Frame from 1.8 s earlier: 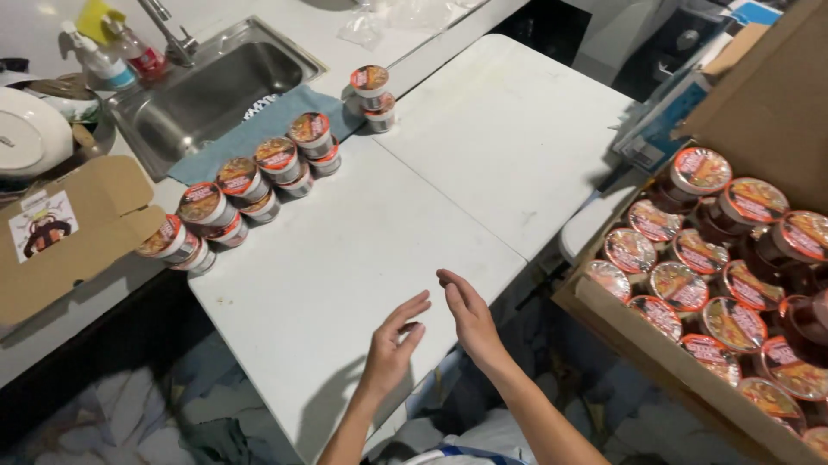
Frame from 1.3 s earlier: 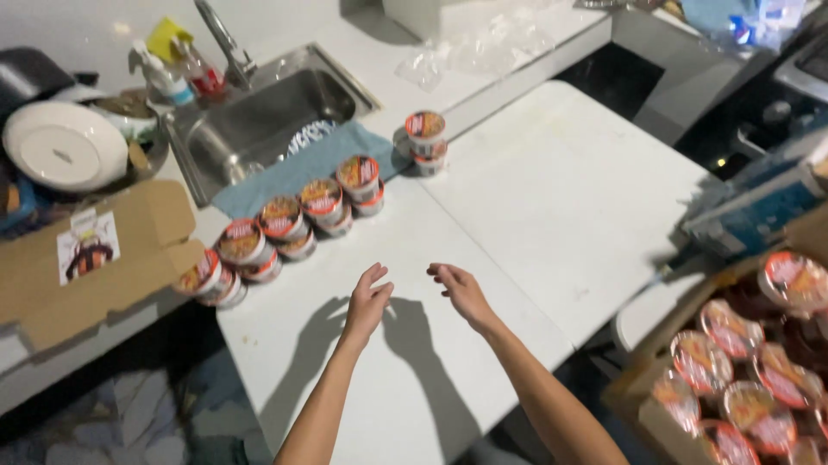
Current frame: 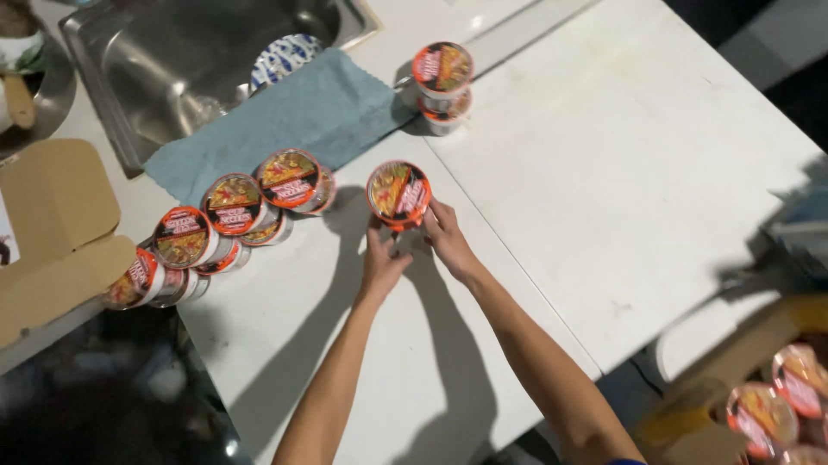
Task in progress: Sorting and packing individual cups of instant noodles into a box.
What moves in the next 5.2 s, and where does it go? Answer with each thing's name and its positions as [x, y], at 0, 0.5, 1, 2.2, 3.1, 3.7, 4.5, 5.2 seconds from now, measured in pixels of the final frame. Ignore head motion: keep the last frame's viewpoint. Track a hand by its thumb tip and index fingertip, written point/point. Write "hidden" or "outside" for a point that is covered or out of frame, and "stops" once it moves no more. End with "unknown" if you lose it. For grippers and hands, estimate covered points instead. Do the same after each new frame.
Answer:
red and black noodle cup: [399, 194] [531, 362] [561, 423] outside outside outside outside outside
red and black noodle cup: [404, 225] [510, 373] hidden [574, 418] stops
left hand: [411, 256]/[377, 214] [511, 404]/[494, 346] [523, 443]/[502, 372] outside outside outside outside outside
right hand: [428, 209]/[424, 195] [546, 389]/[550, 360] [556, 431]/[586, 386] outside outside outside outside outside

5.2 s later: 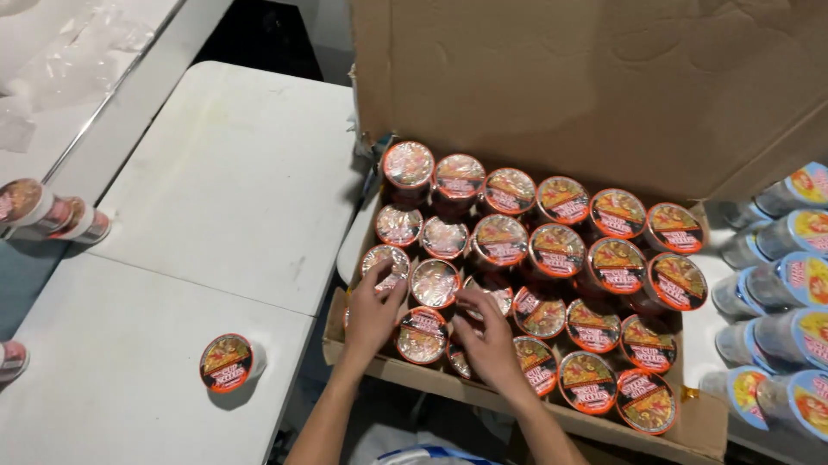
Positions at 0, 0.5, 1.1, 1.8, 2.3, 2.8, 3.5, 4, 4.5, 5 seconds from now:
red and black noodle cup: [232, 362] [232, 362] [220, 363] [302, 280] [436, 229] [446, 224] stops
left hand: [404, 283]/[392, 262] [235, 331]/[225, 316] [206, 372]/[208, 351] [279, 284]/[287, 258] [414, 230]/[419, 214] [425, 228]/[429, 214] [392, 232]/[396, 222] [267, 313]/[278, 322] [170, 432]/[188, 429] outside
right hand: [456, 319]/[460, 295] [307, 379]/[295, 374] [247, 388]/[247, 350] [326, 322]/[341, 280] [434, 276]/[458, 245] [437, 271]/[460, 243] [416, 287]/[433, 259] [322, 329]/[320, 310] [262, 399]/[256, 385] [217, 438]/[216, 427]

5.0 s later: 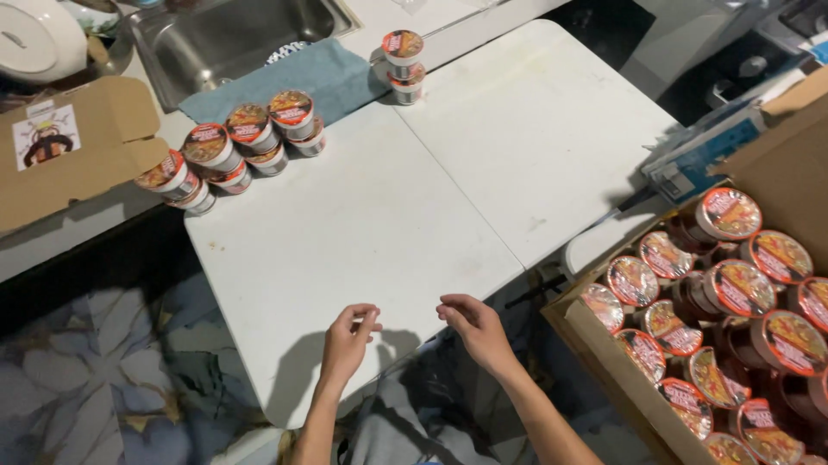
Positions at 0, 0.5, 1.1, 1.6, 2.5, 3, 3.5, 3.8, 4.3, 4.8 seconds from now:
red and black noodle cup: [294, 114] [294, 114] [294, 114] [345, 159] [483, 251] [533, 252] [674, 288] [700, 272] [699, 244] [695, 248]
red and black noodle cup: [309, 139] [309, 139] [309, 139] [347, 192] [422, 239] [465, 267] stops
left hand: [374, 312]/[376, 309] [318, 206]/[308, 193] [319, 176]/[290, 150] [358, 229]/[336, 188] [462, 290]/[447, 234] [529, 293]/[520, 221] [677, 279]/[680, 247] [698, 257]/[701, 231] [689, 233]/[688, 213] [687, 233]/[680, 210]
right hand: [449, 307]/[443, 298] [379, 202]/[375, 197] [322, 160]/[330, 132] [363, 218]/[369, 184] [490, 299]/[515, 273] [548, 289]/[567, 270] [709, 316]/[703, 316] [742, 298]/[739, 293] [718, 277]/[748, 259] [719, 285]/[745, 266]

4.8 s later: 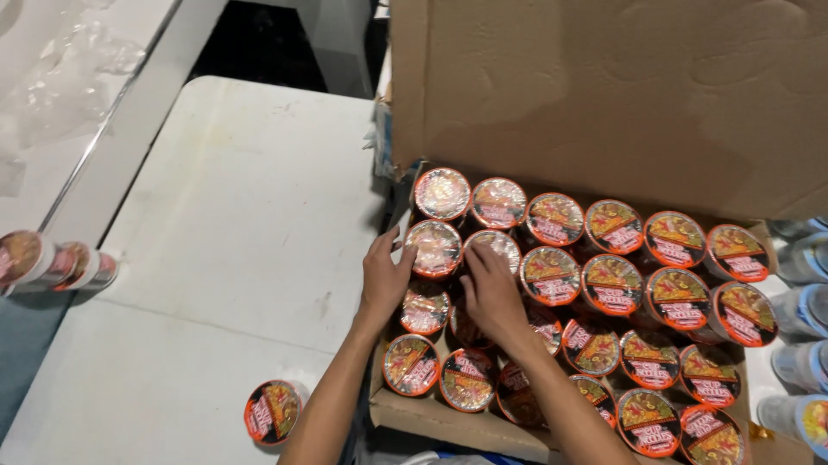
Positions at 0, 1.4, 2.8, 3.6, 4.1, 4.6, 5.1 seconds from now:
red and black noodle cup: [276, 412] [274, 408] [425, 310] stops
left hand: [413, 247]/[397, 227] [247, 393]/[249, 384] [399, 301]/[392, 303] [395, 303]/[390, 303] [342, 317]/[348, 312] [207, 427]/[216, 414] outside
right hand: [464, 278]/[469, 248] [289, 454]/[292, 402] [444, 334]/[454, 301] [441, 338]/[453, 304] [429, 339]/[436, 306] [264, 411]/[248, 389] [176, 435]/[159, 426]

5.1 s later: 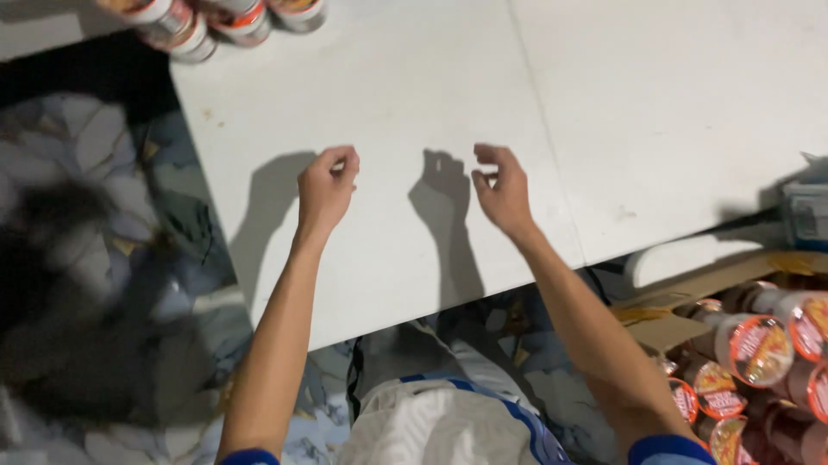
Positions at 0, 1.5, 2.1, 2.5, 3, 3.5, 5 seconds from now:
red and black noodle cup: hidden [340, 14] [565, 218] [586, 233] [731, 349] [786, 437] [778, 420]
red and black noodle cup: [300, 13] [342, 60] [533, 223] [544, 226] [558, 229] [558, 229] [577, 243]
left hand: [355, 157]/[356, 153] [353, 109]/[316, 65] [520, 255]/[518, 217] [535, 252]/[545, 194] [684, 384]/[748, 310] outside/[792, 443] [613, 239]/[621, 216]
right hand: [477, 172]/[475, 150] [370, 95]/[370, 52] [535, 275]/[553, 250] [578, 303]/[626, 278] [696, 424]/[789, 404] outside/[820, 462] [686, 388]/[720, 380]

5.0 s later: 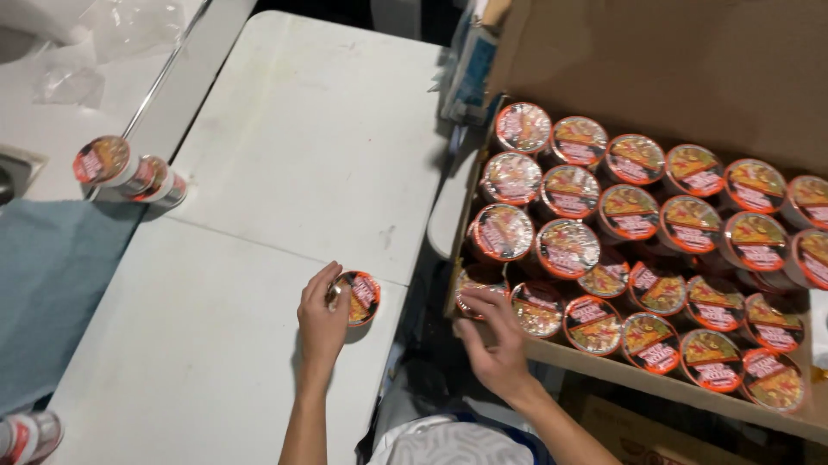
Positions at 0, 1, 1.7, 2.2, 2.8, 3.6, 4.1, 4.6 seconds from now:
red and black noodle cup: [356, 297] [396, 331] [624, 299] [616, 274] [615, 275] [622, 265] [622, 265] hidden
left hand: [346, 285]/[338, 266] [383, 322]/[384, 289] [639, 309]/[649, 252] [616, 301]/[631, 263] [610, 301]/[626, 261] [491, 358]/[483, 323] [275, 442]/[268, 415] [238, 330]/[228, 315]
right hand: [463, 322]/[464, 298] [414, 339]/[416, 304] [654, 311]/[663, 291] [643, 281]/[646, 266] [640, 283]/[642, 274] [528, 324]/[523, 311] [314, 400]/[316, 394] [256, 307]/[258, 304]

